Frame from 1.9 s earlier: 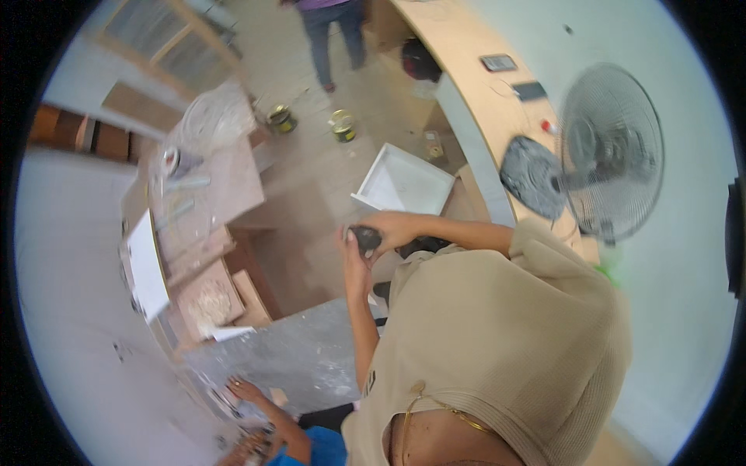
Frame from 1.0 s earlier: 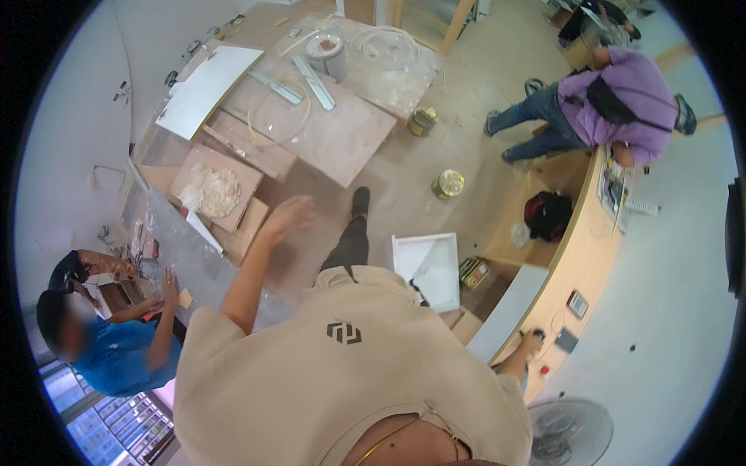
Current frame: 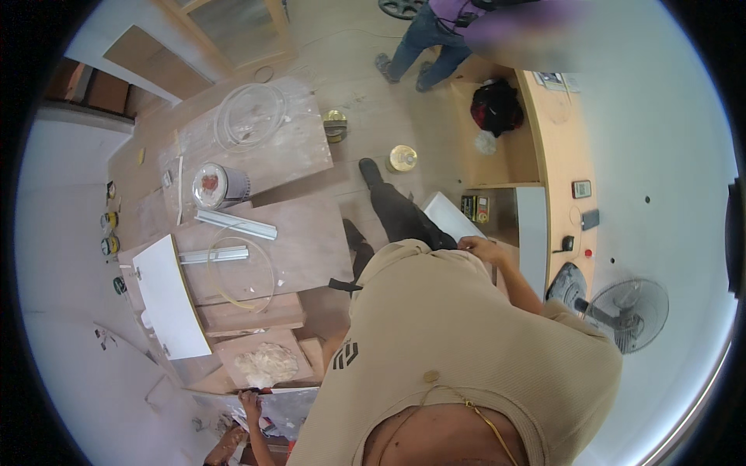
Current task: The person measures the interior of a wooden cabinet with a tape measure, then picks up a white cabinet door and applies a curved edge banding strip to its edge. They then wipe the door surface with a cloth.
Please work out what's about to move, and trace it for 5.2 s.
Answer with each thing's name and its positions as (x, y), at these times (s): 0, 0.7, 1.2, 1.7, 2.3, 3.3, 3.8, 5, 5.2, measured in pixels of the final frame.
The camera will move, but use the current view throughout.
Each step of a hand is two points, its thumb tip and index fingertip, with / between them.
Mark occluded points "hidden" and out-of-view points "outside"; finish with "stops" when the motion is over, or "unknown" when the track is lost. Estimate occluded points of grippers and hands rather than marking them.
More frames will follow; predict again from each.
left hand: (306, 343)/(307, 342) (323, 304)/(323, 304) (313, 175)/(314, 180) (292, 75)/(293, 81) (330, 96)/(333, 103) (231, 98)/(238, 103) (194, 140)/(203, 144) (168, 135)/(179, 133) (178, 198)/(188, 198)
right hand: (462, 254)/(457, 251) (455, 145)/(451, 144) (433, 102)/(430, 100) (357, 15)/(354, 18) outside (229, 6)/(229, 10) (135, 77)/(138, 79) (103, 216)/(107, 222) (108, 213)/(112, 217)

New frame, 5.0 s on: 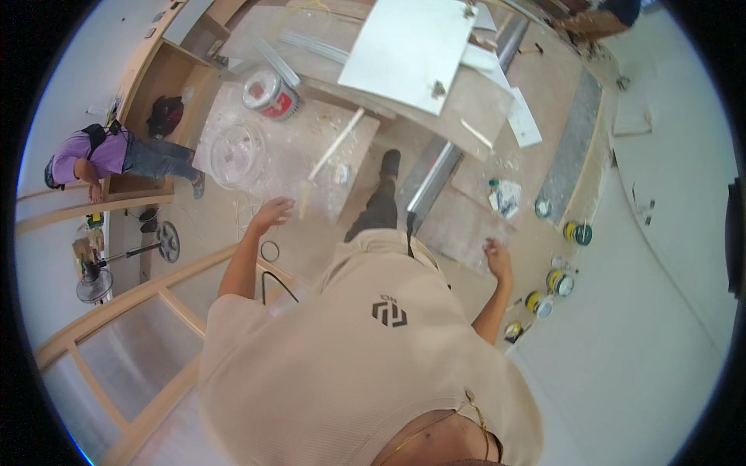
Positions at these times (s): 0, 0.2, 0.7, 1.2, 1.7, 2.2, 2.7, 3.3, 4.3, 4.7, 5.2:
white edge banding strip: hidden (323, 12) (323, 12) (313, 2) (477, 105) (561, 160) (506, 59) (492, 14) (615, 147) (592, 145) (571, 129)
white cabinet door with hinges: (410, 49) (410, 49) (410, 49) (410, 49) (410, 49) (413, 42) (399, 63) (407, 62) (473, 113) (464, 117) (450, 100)
left hand: (291, 202)/(292, 203) (311, 118)/(314, 120) (307, 59)/(306, 57) (300, 28)/(298, 25) (443, 100)/(455, 94) (454, 97)/(441, 88) (386, 110)/(391, 118) (379, 98)/(376, 108) (382, 118)/(385, 134) (374, 105)/(380, 118) (364, 84)/(371, 95)
right hand: (484, 246)/(487, 238) (468, 237)/(470, 230) (494, 229)/(497, 224) (493, 196)/(499, 187) (518, 60)/(509, 56) (584, 123)/(575, 107) (492, 29)/(490, 31) (473, 15)/(478, 20) (594, 116)/(593, 127) (574, 122)/(573, 132) (557, 105)/(555, 118)

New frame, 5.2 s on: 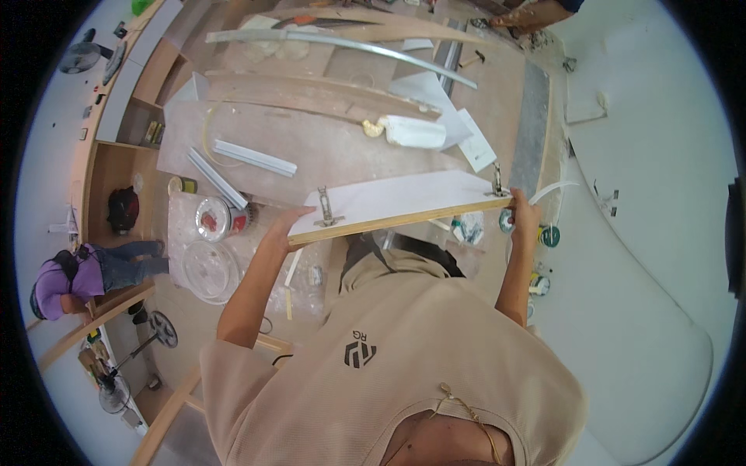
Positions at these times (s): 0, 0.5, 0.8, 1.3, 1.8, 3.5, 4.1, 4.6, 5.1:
white edge banding strip: (528, 203) (526, 196) (526, 193) (537, 198) (533, 188) (470, 202) (473, 182) (402, 200) (382, 161)
white cabinet door with hinges: (402, 202) (399, 196) (400, 195) (393, 194) (392, 161) (384, 140) (377, 135) stops
left hand: (313, 207)/(322, 209) (275, 198)/(300, 203) (276, 225)/(292, 206) (265, 249)/(280, 233) (254, 212)/(270, 205) (311, 178)/(310, 179) (344, 172)/(331, 151) (374, 205)/(380, 191) (312, 170)/(316, 164)
right hand: (513, 188)/(511, 199) (513, 183)/(508, 197) (511, 182)/(509, 194) (520, 181)/(516, 193) (520, 166)/(513, 169) (456, 196)/(456, 195) (462, 187)/(473, 175) (419, 213)/(418, 185) (476, 177)/(468, 164)

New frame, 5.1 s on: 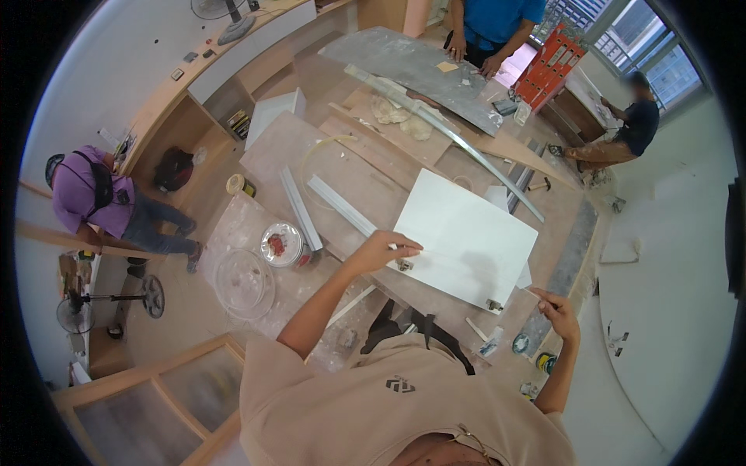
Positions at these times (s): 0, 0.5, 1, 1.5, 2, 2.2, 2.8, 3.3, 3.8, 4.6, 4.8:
white edge banding strip: (472, 269) (478, 201) (473, 195) (471, 199) (467, 207) stops
left hand: (413, 253)/(416, 248) (411, 179)/(412, 176) (408, 168)/(409, 165) (406, 173)/(413, 169) (407, 175)/(416, 172) (410, 175)/(418, 172) (411, 175)/(419, 174) (412, 174)/(419, 173) (415, 176)/(418, 175) (400, 172)/(405, 176) (405, 168)/(407, 173)
right hand: (536, 305)/(532, 292) (534, 234)/(527, 229) (528, 228)/(523, 222) (535, 236)/(532, 230) (543, 246)/(541, 245) (545, 244)/(542, 243) (545, 253)/(545, 247) (543, 253)/(542, 245) (547, 258)/(546, 252) stops

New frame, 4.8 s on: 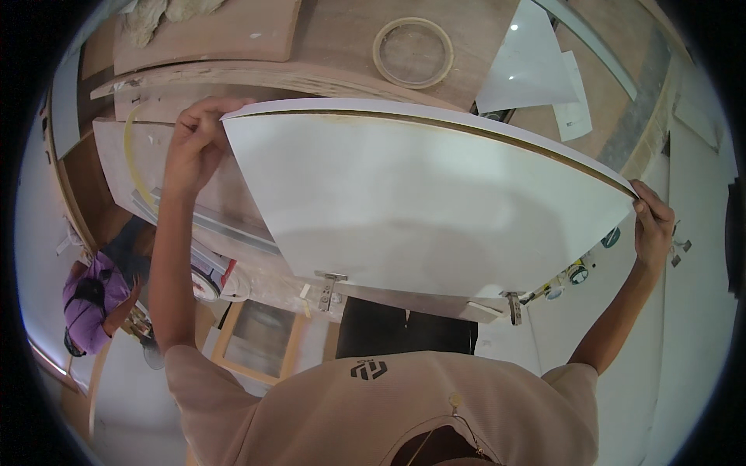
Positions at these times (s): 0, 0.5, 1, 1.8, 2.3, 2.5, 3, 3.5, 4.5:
white edge banding strip: (443, 114) (458, 122) (527, 144) (611, 175) (614, 179) (616, 181) (575, 160) (532, 144) (432, 115)
left hand: (211, 115)/(236, 105) (248, 123)/(260, 106) (269, 117)/(287, 92) (614, 191)/(612, 175) (612, 186)/(608, 175) (609, 184)/(607, 174) (564, 167)/(568, 151) (514, 155)/(533, 143) (251, 123)/(253, 96)
right hand: (636, 203)/(634, 184) (631, 205)/(629, 186) (621, 197)/(618, 182) (615, 191)/(612, 173) (614, 194)/(614, 174) (609, 204)/(615, 180) (604, 197)/(609, 174) (609, 199)/(615, 175) (578, 180)/(570, 152)

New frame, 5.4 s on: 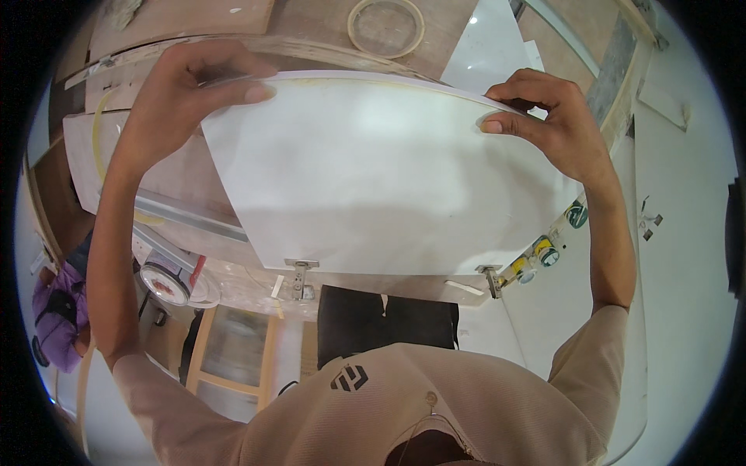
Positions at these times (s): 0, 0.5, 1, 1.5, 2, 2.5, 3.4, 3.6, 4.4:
white edge banding strip: (390, 78) (384, 81) (424, 92) (443, 104) (460, 111) (461, 109) (578, 149) (578, 151) (502, 113)
left hand: (258, 95)/(260, 78) (215, 100)/(223, 82) (196, 106)/(208, 86) (181, 109)/(187, 90) (174, 107)/(181, 89) (168, 105)/(176, 90) (573, 162)/(585, 150) (568, 156)/(585, 150) (317, 97)/(324, 66)
right hand: (487, 127)/(491, 102) (514, 141)/(514, 112) (532, 152)/(534, 128) (563, 165)/(563, 143) (577, 178)/(576, 153) (575, 177)/(576, 152) (580, 166)/(579, 140) (582, 166)/(583, 145) (579, 166)/(586, 150)

